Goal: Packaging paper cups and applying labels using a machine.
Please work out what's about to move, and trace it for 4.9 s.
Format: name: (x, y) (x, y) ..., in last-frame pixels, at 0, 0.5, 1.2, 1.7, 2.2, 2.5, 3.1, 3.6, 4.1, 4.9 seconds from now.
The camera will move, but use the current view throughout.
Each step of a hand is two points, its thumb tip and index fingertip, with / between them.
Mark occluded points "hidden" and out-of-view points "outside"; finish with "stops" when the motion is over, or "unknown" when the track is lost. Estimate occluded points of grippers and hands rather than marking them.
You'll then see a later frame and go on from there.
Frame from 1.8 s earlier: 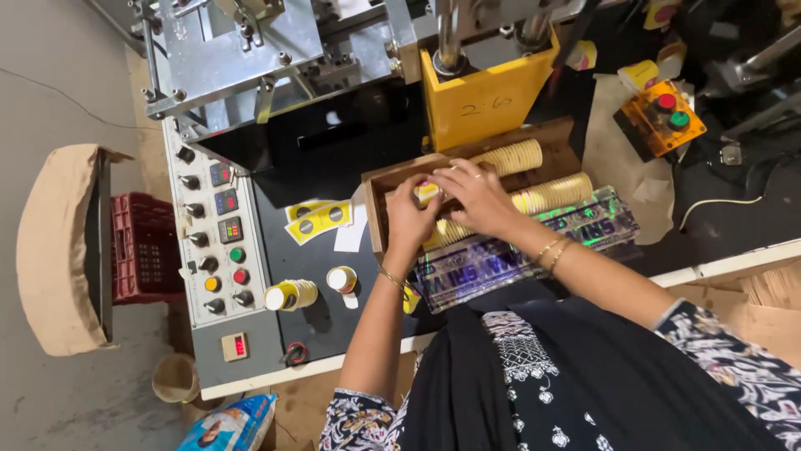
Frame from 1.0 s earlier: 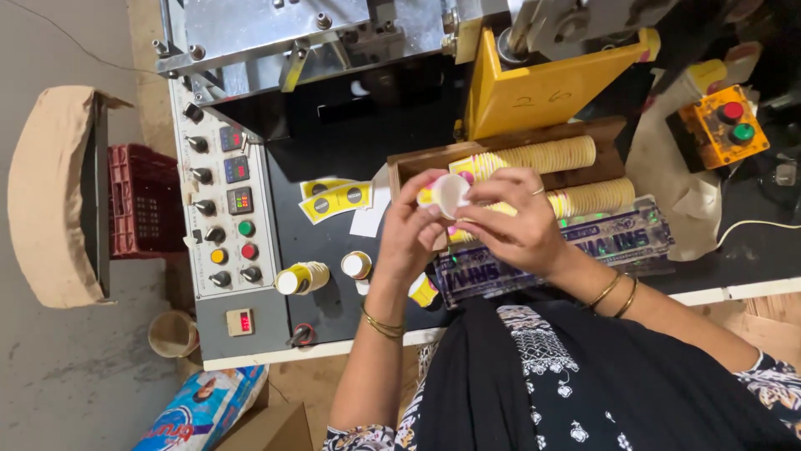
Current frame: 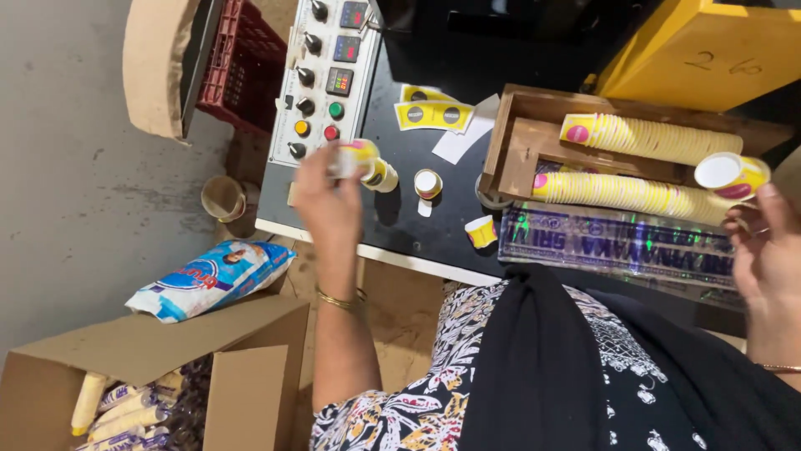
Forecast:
yellow paper cup: (354, 159) (367, 173) (373, 181) stops
yellow paper cup: (732, 175) (794, 199) hidden hidden hidden hidden hidden hidden hidden hidden
yellow paper cup: hidden hidden hidden hidden hidden (655, 208) (735, 206) (720, 193) (575, 121) (336, 177)
long stack of yellow paper cups: (651, 139) (651, 139) (620, 148) (590, 143) stops
long stack of yellow paper cups: (632, 197) (632, 197) (632, 197) (632, 197) (622, 210) (596, 202) (571, 200) stops
short stack of yellow paper cups: hidden hidden hidden hidden (687, 222) (699, 218) outside outside outside (675, 165)
left hand: (363, 169)/(341, 142) (380, 185)/(356, 147) (544, 148)/(561, 117) (529, 153)/(540, 113) (638, 224)/(656, 193) (645, 222)/(663, 188) (752, 234)/(768, 189) (696, 196)/(722, 159) (572, 148)/(577, 99) (347, 191)/(326, 162)
right hand: (767, 198)/(757, 197) outside (677, 170)/(676, 165) (648, 169)/(648, 163) (656, 235)/(690, 200) (656, 226)/(680, 199) (742, 253)/(796, 216) outside (739, 227)/(800, 200) (626, 182)/(660, 148)

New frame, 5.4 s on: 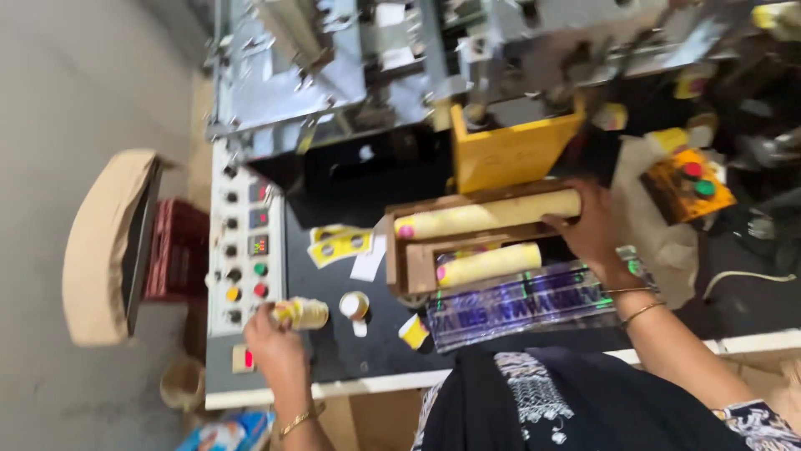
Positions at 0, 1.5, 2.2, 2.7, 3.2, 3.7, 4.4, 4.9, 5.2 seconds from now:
yellow paper cup: (285, 314) hidden hidden hidden hidden hidden hidden (357, 280) (357, 280)
flattened yellow paper cup blank: hidden hidden hidden hidden hidden hidden (608, 232) (587, 246) (618, 246)
left hand: (286, 324)/(271, 304) (311, 300)/(282, 272) (503, 255)/(500, 238) (564, 246)/(564, 238) (527, 250)/(527, 245) (536, 240)/(536, 234) (602, 234)/(597, 225) (584, 246)/(573, 239) (609, 251)/(605, 239)
right hand: (542, 217)/(564, 183) (658, 194)/(695, 161) (667, 203)/(694, 167) unknown

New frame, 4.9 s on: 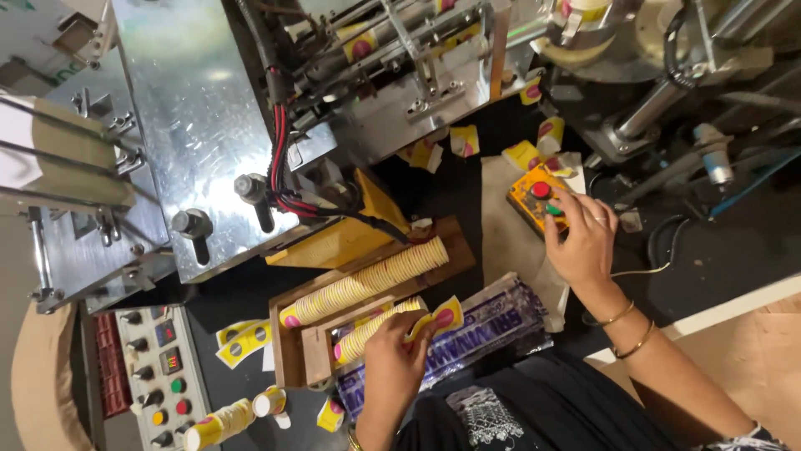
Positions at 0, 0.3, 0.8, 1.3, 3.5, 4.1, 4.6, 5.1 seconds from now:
flattened yellow paper cup blank: (438, 319) (466, 314) (486, 341) (471, 327) (465, 316) (502, 367) (473, 283) (504, 259)
white paper scrap: hidden hidden hidden hidden hidden (523, 352) (482, 311) hidden
left hand: (433, 323)/(425, 314) (457, 323)/(454, 308) (479, 348)/(481, 335) (473, 333)/(466, 324) (454, 325)/(449, 313) (501, 375)/(492, 355) (473, 291)/(474, 273) (501, 275)/(497, 266)
right hand: (551, 214)/(556, 189) (510, 289)/(503, 250) (492, 324)/(484, 316) (483, 299)/(475, 291) unknown

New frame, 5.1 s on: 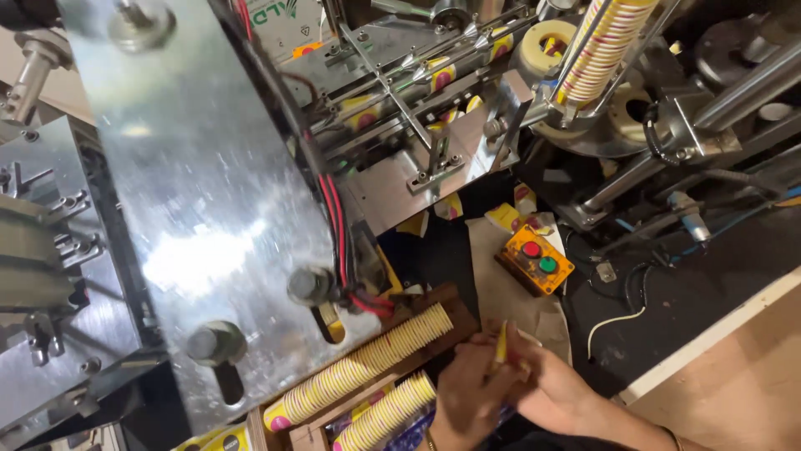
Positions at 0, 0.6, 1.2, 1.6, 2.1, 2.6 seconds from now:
flattened yellow paper cup blank: (503, 347) (508, 370) (509, 437) (532, 433) (565, 407) (551, 426)
left hand: (505, 365)/(500, 356) (460, 380)/(464, 364) (508, 434)/(505, 426) (518, 431)/(513, 442) (553, 427)/(556, 410) (548, 448)/(551, 437)
right hand: (516, 326)/(484, 329) (498, 372)/(502, 309) outside/(499, 374) (553, 439)/(529, 427) (575, 409)/(574, 405) (542, 413)/(539, 425)

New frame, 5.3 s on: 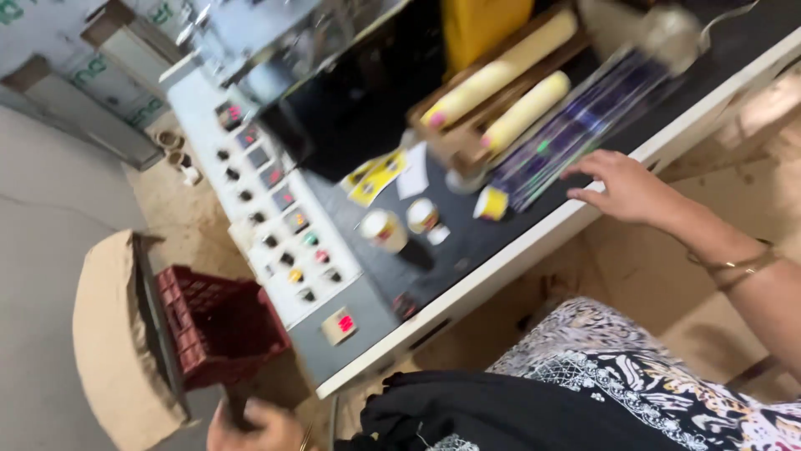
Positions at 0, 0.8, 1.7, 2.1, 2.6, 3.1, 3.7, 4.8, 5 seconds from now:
long stack of yellow paper cups: (498, 70) (498, 70) (510, 89) (491, 105) (488, 115) (475, 128) stops
long stack of yellow paper cups: (526, 111) (526, 111) (526, 111) (526, 111) (526, 111) (532, 125) (537, 127) (530, 137) (530, 137)
short stack of yellow paper cups: hidden hidden hidden (529, 86) (531, 87) (586, 105) (550, 124) hidden hidden
small stack of yellow paper cups: hidden hidden hidden hidden hidden hidden hidden (532, 91) (514, 106)
right hand: (574, 197)/(566, 173) (553, 101)/(544, 75) (543, 100)/(533, 74) (539, 106)/(531, 71) (536, 107)/(527, 76) (588, 122)/(581, 95) (556, 141)/(544, 114) (541, 85)/(535, 91) (522, 105)/(522, 106)

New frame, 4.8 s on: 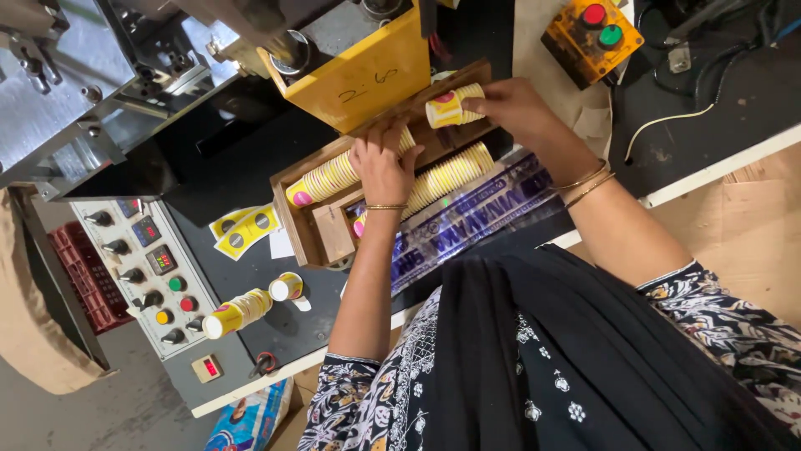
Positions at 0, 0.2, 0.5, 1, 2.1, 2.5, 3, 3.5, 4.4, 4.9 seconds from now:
long stack of yellow paper cups: (350, 168) (350, 168) (356, 164) (361, 155) stops
small stack of yellow paper cups: (456, 106) (432, 119) (418, 126) hidden hidden hidden hidden hidden hidden hidden
clear plastic sleeve with purple print: (469, 219) (469, 219) (469, 219) (469, 219) (464, 205) (465, 208) (476, 197) (468, 207) (452, 218) (484, 217)
left hand: (420, 149)/(401, 117) (421, 149)/(396, 115) (431, 156)/(419, 111) (417, 158)/(413, 129) (451, 249)/(438, 225) (441, 243)/(442, 226) (449, 236)/(446, 229) (431, 233)/(426, 228) (377, 249)/(372, 245) (410, 246)/(411, 235)
right hand: (465, 105)/(462, 104) (439, 123)/(444, 118) (427, 131)/(432, 130) (511, 172)/(510, 166) (515, 212)/(521, 208) (506, 210)/(509, 199) (505, 199)/(504, 186) (471, 239)/(461, 208) (508, 188)/(488, 168) (628, 235)/(580, 194)

